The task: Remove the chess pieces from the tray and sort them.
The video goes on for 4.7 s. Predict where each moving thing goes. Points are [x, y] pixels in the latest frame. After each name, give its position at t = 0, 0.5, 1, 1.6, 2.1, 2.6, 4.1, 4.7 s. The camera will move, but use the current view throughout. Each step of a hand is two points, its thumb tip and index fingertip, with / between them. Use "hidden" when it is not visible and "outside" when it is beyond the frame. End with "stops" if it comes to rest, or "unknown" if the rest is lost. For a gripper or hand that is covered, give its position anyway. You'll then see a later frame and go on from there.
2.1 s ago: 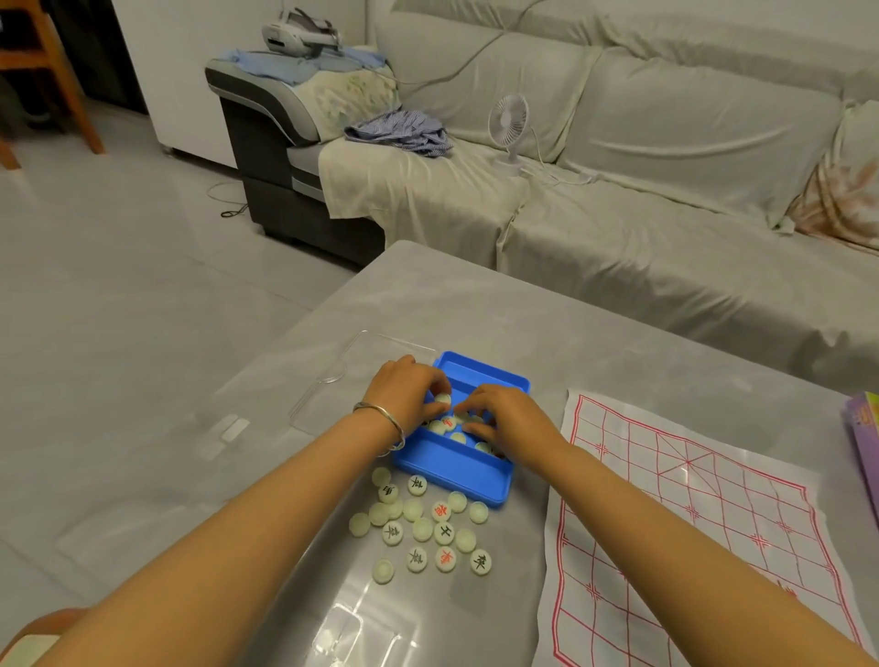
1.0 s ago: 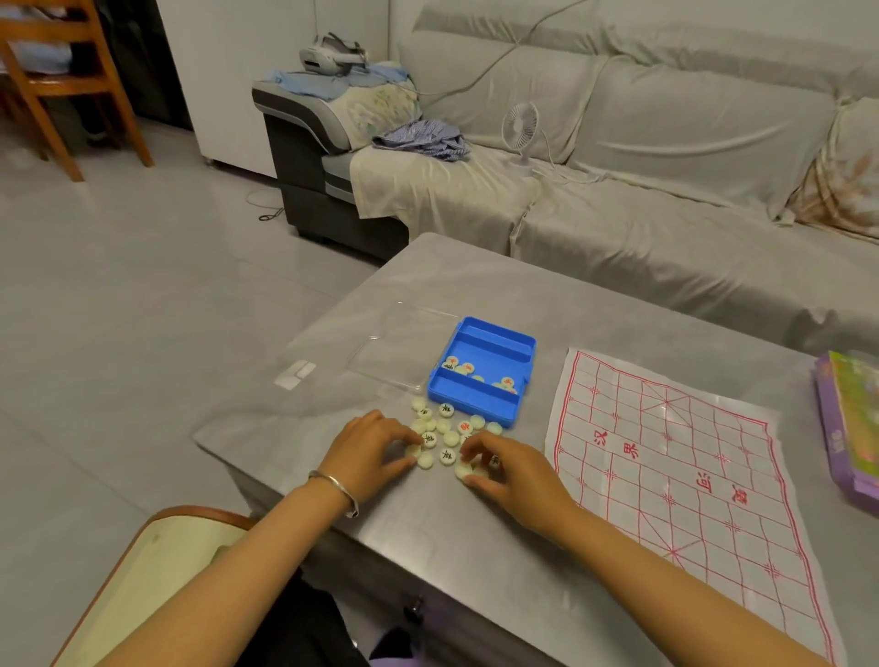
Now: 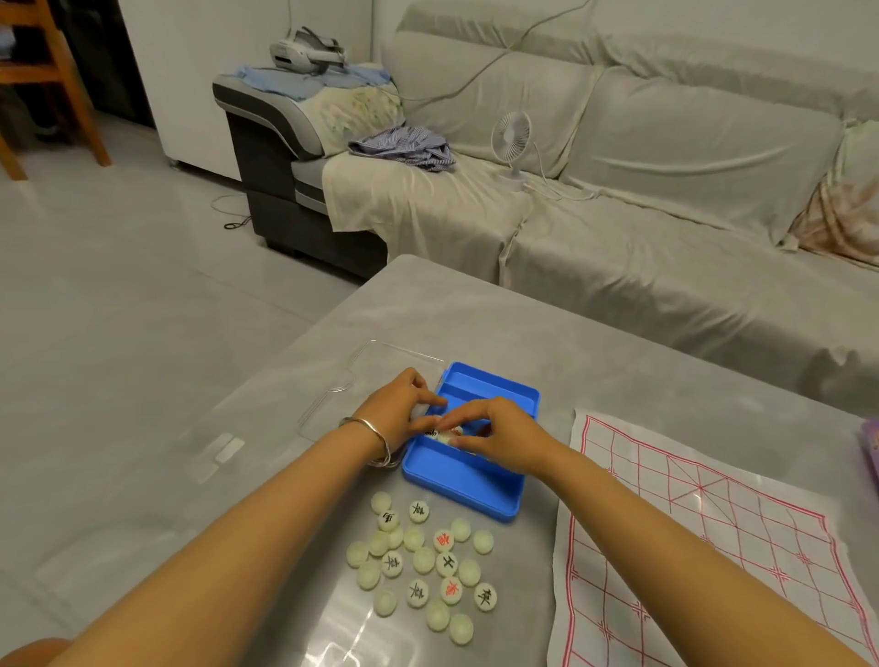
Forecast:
round chess piece with red character: hidden [442, 415] [443, 418] [419, 411] [312, 506] hidden hidden [340, 498]
pale round chess piece: hidden hidden [463, 416] [462, 401] [343, 504] hidden hidden [360, 498]
round chess piece with red character: hidden hidden hidden hidden hidden hidden [497, 434] [506, 558]
pale round chess piece: hidden hidden hidden hidden hidden hidden [451, 417] [418, 570]
left hand: [443, 416]/[446, 395] [452, 427]/[447, 404] [451, 415]/[444, 401] [426, 409]/[420, 400] [317, 499]/[318, 475] [345, 588]/[368, 479] [462, 413]/[463, 409] [446, 597]/[432, 580]
right hand: [447, 439]/[435, 426] [464, 431]/[459, 409] [461, 416]/[458, 405] [460, 405]/[455, 393] [339, 503]/[334, 486] [397, 560]/[388, 505] [493, 434]/[487, 423] [495, 558]/[491, 537]

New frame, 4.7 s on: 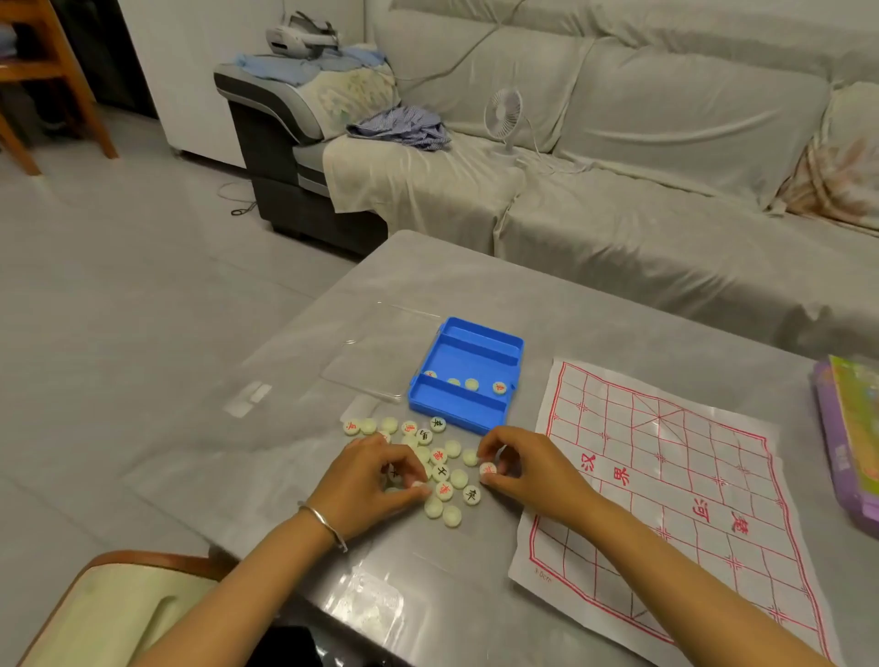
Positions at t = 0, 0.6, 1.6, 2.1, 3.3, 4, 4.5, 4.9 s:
pale round chess piece: hidden hidden [473, 364] [396, 520] [396, 503] [396, 503] hidden hidden
pale round chess piece: hidden hidden [491, 392] [433, 532] hidden hidden hidden hidden
round chess piece with red character: hidden hidden hidden [498, 401] [486, 382] [476, 387] [436, 530] [436, 530]
round chess piece with red character: hidden hidden hidden [426, 388] hidden [449, 363] hidden hidden
left hand: [437, 492]/[426, 482] [434, 403]/[427, 387] [479, 362]/[471, 358] [410, 527]/[405, 514] [450, 376]/[436, 364] [456, 364]/[448, 358] [424, 515]/[427, 478] [527, 560]/[531, 509]
right hand: [479, 471]/[475, 454] [492, 394]/[487, 383] [487, 394]/[487, 385] [421, 538]/[421, 512] [476, 379]/[486, 376] [471, 385]/[477, 381] [445, 521]/[448, 468] [610, 558]/[602, 499]

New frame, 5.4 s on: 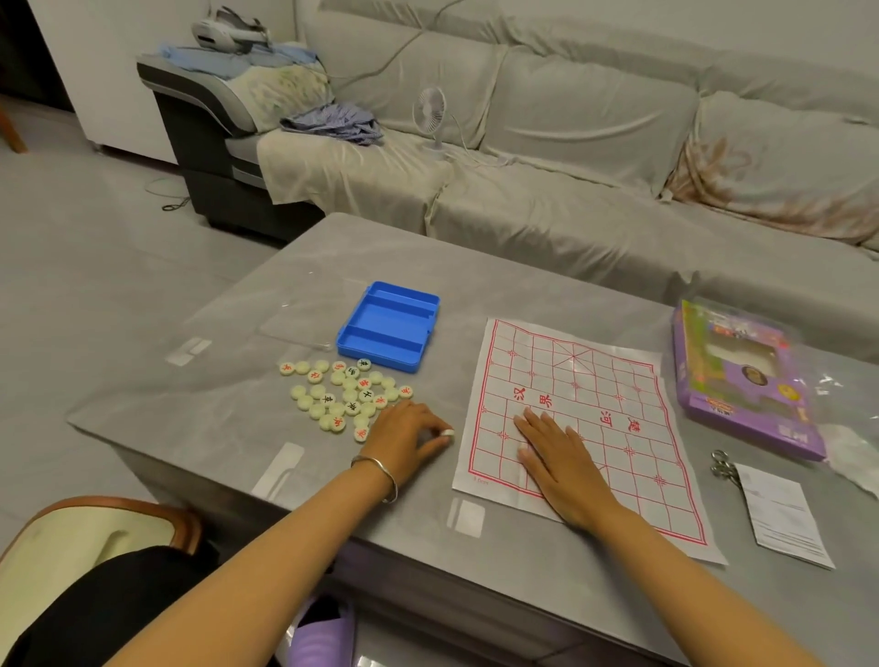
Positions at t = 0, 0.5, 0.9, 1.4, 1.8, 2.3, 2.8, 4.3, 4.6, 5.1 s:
blue plastic tray with clear lid: [390, 326] [390, 326] [390, 326] [386, 323] [425, 278] [436, 264] stops
round chess piece with black character: hidden hidden hidden hidden hidden hidden hidden [385, 367] [383, 306] [383, 306]
round chess piece with black character: hidden hidden hidden hidden hidden hidden hidden [395, 365] [391, 306] [391, 306]
left hand: [454, 431]/[451, 424] [295, 394]/[302, 385] [299, 420]/[291, 428] [351, 356]/[353, 335] [403, 304]/[402, 289] [393, 299]/[390, 279] [332, 354]/[356, 351] [389, 350]/[385, 358] [351, 324]/[355, 320] [339, 345]/[347, 329]
right hand: [523, 451]/[517, 412] [422, 420]/[422, 384] [403, 411]/[408, 376] [394, 382]/[393, 351] [430, 322]/[432, 301] [432, 315]/[433, 294] [375, 370]/[360, 355] [393, 358]/[393, 364] [413, 355]/[409, 349] [379, 348]/[380, 323]

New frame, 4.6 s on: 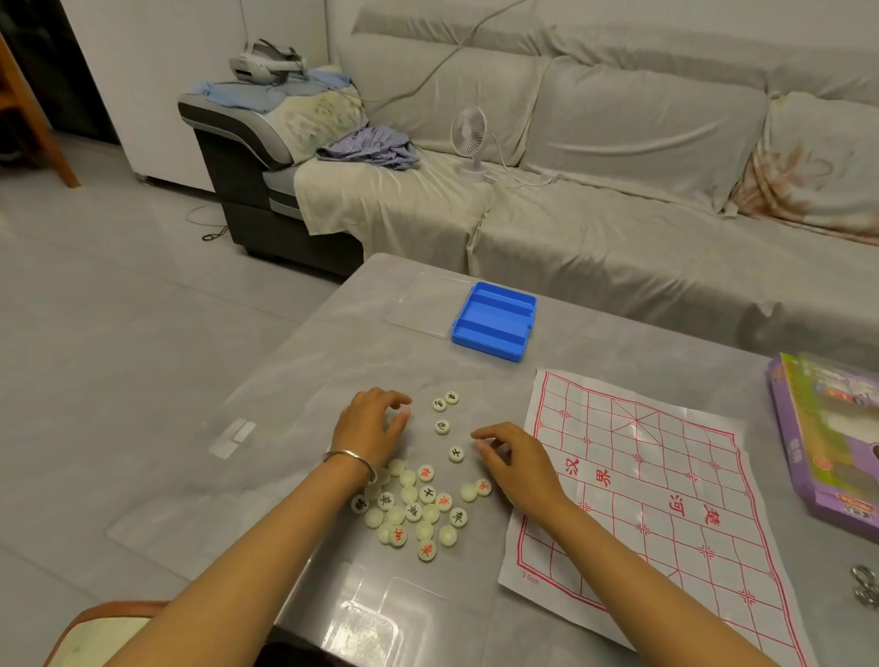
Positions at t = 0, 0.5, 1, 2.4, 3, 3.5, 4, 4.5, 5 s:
round chess piece with black character: [452, 397] [453, 392] [452, 370] stops
round chess piece with black character: [438, 404] [436, 386] [430, 370] stops
round chess piece with black character: hidden hidden hidden [457, 471] [459, 436] [454, 387] stops
round chess piece with black character: hidden hidden hidden hidden hidden hidden [404, 475] [423, 454] [433, 449]
round chess piece with red character: hidden hidden hidden [379, 461] [379, 461] [385, 456] [390, 450] stops
left hand: [407, 405]/[409, 397] [394, 430]/[400, 406] [405, 459]/[423, 425] [387, 439]/[382, 440] [384, 425]/[382, 419] [388, 440]/[390, 423] [403, 460]/[408, 443] [401, 442]/[381, 452] [405, 444]/[389, 437]
right hand: [477, 441]/[471, 432] [436, 429]/[435, 394] [486, 485]/[464, 455] [456, 455]/[460, 457] [454, 438]/[460, 429] [438, 417]/[441, 406] [404, 474]/[409, 466] [429, 438]/[434, 444] [427, 448]/[436, 440]

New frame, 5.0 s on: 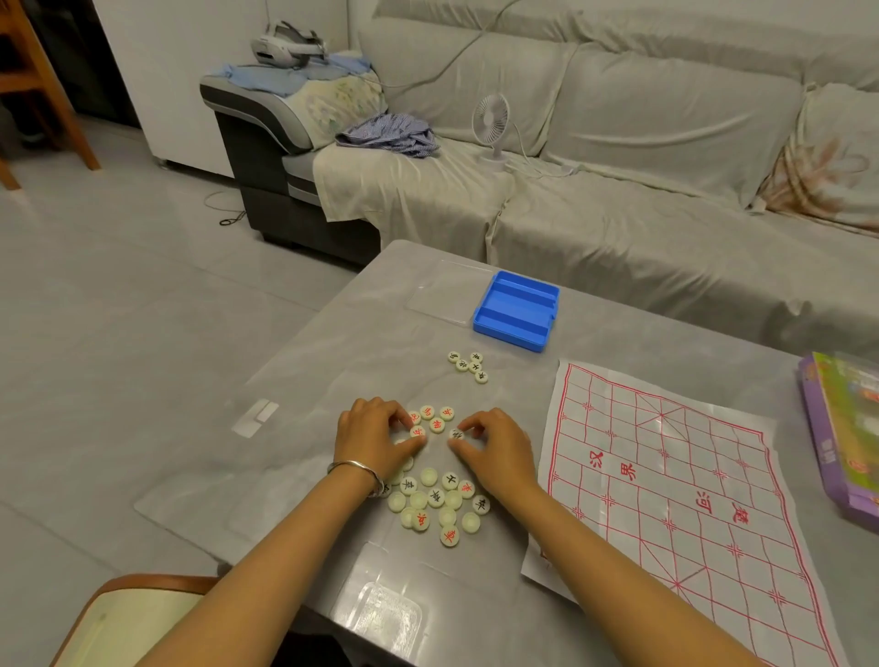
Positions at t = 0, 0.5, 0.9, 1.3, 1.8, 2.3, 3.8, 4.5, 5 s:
round chess piece with black character: [456, 435] [489, 379] [487, 380] [487, 380] [487, 380] [487, 380] [487, 380] hidden hidden
left hand: [428, 429]/[412, 421] [432, 428]/[421, 412] [408, 462]/[405, 440] [422, 462]/[414, 447] [425, 427]/[408, 429] [429, 485]/[424, 437] [479, 419]/[494, 394] [479, 383]/[479, 352] [410, 469]/[404, 424]
right hand: [449, 434]/[459, 426] [473, 390]/[484, 377] [423, 473]/[424, 460] [443, 442]/[446, 438] [444, 456]/[442, 441] [446, 473]/[435, 442] [493, 488]/[473, 447] [493, 403]/[493, 368] [477, 492]/[462, 470]

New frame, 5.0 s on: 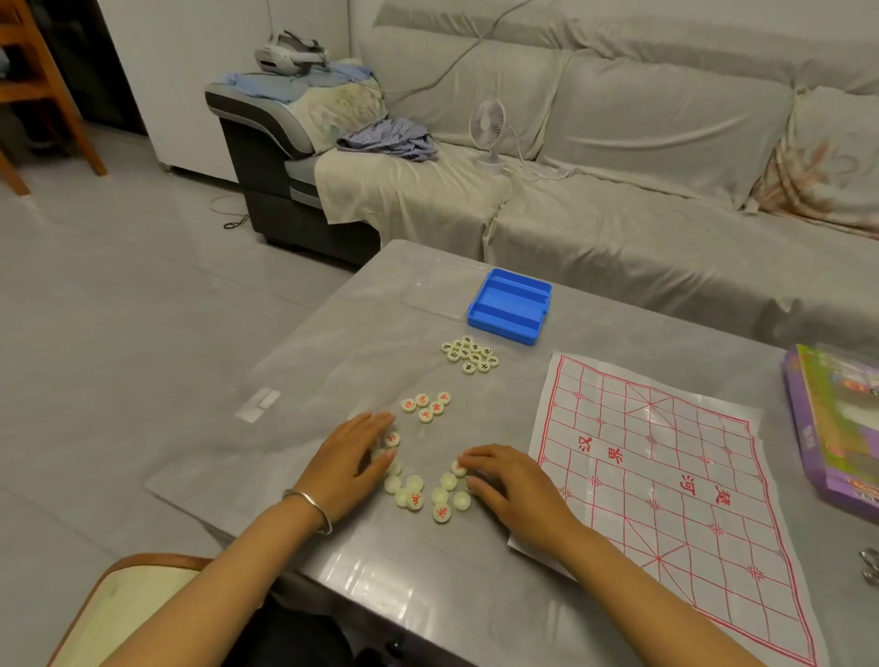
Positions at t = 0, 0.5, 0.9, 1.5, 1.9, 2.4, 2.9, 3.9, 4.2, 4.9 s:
round chess piece with red character: [441, 513] [441, 513] [441, 513] hidden hidden hidden [451, 519] [441, 416] hidden hidden
round chess piece with red character: [415, 499] [415, 499] [415, 499] hidden hidden hidden [414, 525] [417, 418] stops
left hand: [402, 450]/[398, 411] [396, 438]/[405, 407] [417, 447]/[426, 420] [442, 521]/[445, 483] [450, 506]/[441, 483] [436, 533]/[428, 498] [425, 533]/[426, 497] [423, 424]/[416, 407] [402, 474]/[400, 458] [411, 522]/[408, 510]
right hand: [467, 474]/[454, 454] [460, 436]/[460, 429] [458, 442]/[448, 424] [457, 495]/[456, 483] [468, 485]/[473, 481] [439, 518]/[434, 493] [446, 525]/[444, 506] [444, 422]/[447, 405] [443, 446]/[439, 408] [444, 503]/[437, 487]

